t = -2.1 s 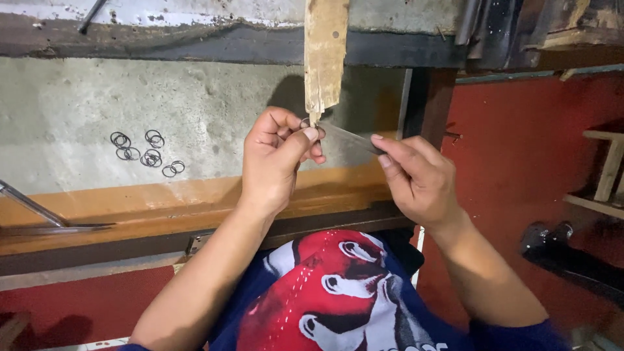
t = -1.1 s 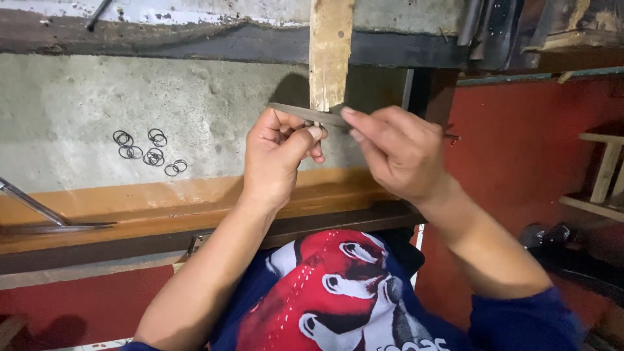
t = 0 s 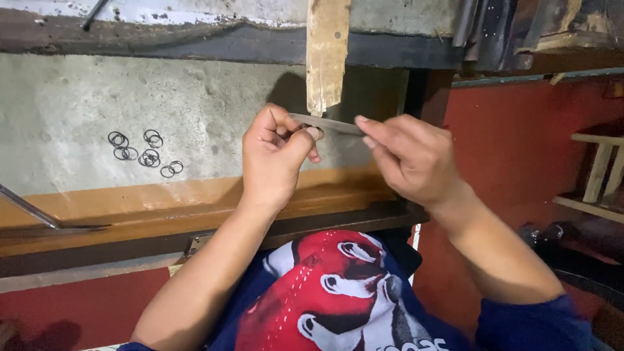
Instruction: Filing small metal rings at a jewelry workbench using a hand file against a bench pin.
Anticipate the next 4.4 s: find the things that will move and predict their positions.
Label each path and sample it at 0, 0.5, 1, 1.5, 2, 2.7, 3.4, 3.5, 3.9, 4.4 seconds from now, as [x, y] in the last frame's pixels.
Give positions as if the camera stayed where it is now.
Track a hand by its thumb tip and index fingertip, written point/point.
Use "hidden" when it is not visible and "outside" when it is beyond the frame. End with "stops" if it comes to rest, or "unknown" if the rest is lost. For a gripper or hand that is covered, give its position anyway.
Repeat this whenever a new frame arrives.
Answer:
metal hand file: [331, 125] [310, 115] [318, 117] [349, 135] [383, 181] [373, 213] [360, 179] [354, 165] [338, 148] [324, 124]
small dark metal ring: [314, 131] [314, 129] [313, 129] [317, 155] [342, 225] [344, 203] [332, 188] [323, 180] [317, 162] [314, 133]
left hand: [311, 131]/[299, 132] [312, 131]/[300, 130] [313, 132]/[304, 126] [320, 164]/[307, 161] [339, 225]/[336, 212] [337, 217]/[337, 198] [325, 188]/[325, 181] [319, 183]/[317, 176] [313, 164]/[312, 159] [305, 133]/[306, 126]
right hand: [366, 135]/[356, 124] [352, 125]/[339, 114] [357, 128]/[345, 115] [361, 159]/[358, 136] [344, 228]/[342, 209] [368, 213]/[359, 196] [377, 199]/[368, 184] [366, 197]/[361, 182] [357, 183]/[355, 173] [345, 154]/[339, 152]

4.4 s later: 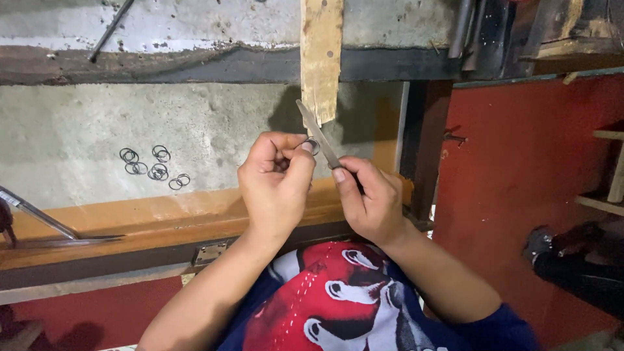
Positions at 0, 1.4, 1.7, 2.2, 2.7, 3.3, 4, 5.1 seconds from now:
metal hand file: [320, 138] [376, 174] [352, 157] [312, 107] [334, 135] [315, 116] [317, 116] [337, 153]
small dark metal ring: [310, 147] [308, 151] [314, 131] stops
left hand: [302, 147]/[303, 141] [296, 152]/[299, 153] [302, 131]/[304, 132] stops
right hand: [341, 167]/[335, 165] [385, 188]/[381, 186] [368, 180]/[364, 178] [337, 146]/[328, 147] [355, 164]/[348, 164] [340, 151]/[330, 150] [339, 149]/[333, 156] [355, 175]/[347, 182]

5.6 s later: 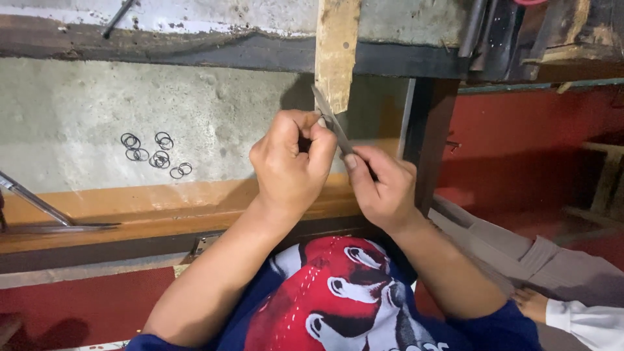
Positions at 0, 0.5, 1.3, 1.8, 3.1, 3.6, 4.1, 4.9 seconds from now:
metal hand file: [334, 124] [366, 126] [398, 177] [401, 175] [399, 204] [389, 170] [384, 173] [381, 150]
small dark metal ring: [324, 119] [336, 160] [364, 226] [366, 225] [360, 223] [361, 223] [353, 230] [356, 212]
left hand: [309, 123]/[315, 126] [326, 154]/[331, 145] [351, 235]/[356, 227] [363, 236]/[358, 226] [353, 227]/[357, 226] [353, 225]/[360, 244] [351, 238]/[351, 256] [339, 227]/[342, 214]
right hand: [352, 153]/[344, 156] [353, 171]/[353, 156] [371, 216]/[365, 210] [375, 216]/[370, 208] [370, 243]/[372, 224] [376, 220]/[363, 205] [373, 224]/[364, 219] [370, 205]/[364, 206]

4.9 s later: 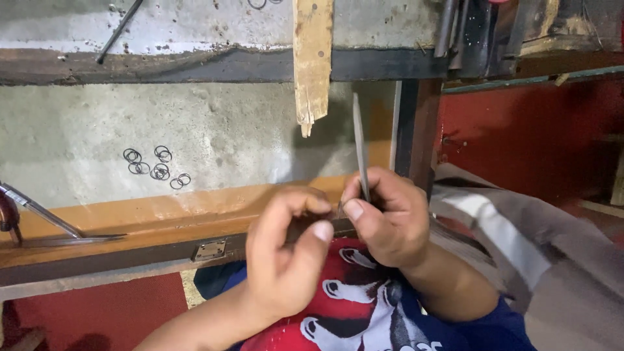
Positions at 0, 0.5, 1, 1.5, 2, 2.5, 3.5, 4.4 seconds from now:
metal hand file: [360, 149] [341, 131] [336, 148] [330, 150] [320, 115] [313, 115] [305, 105] [384, 183]
small dark metal ring: [337, 210] [307, 146] [302, 128] [304, 125] [307, 125] [305, 124] [305, 123] [348, 225]
left hand: [319, 224]/[323, 212] [310, 155]/[301, 156] [304, 132]/[299, 130] [307, 134]/[301, 128] [308, 131]/[300, 127] [305, 131]/[299, 127] [303, 131]/[299, 129] [340, 236]/[344, 225]
right hand: [352, 202]/[348, 205] [356, 177]/[353, 135] [354, 186]/[339, 155] [355, 190]/[338, 164] [348, 165]/[328, 137] [341, 162]/[322, 131] [334, 152]/[317, 126] [359, 229]/[355, 220]

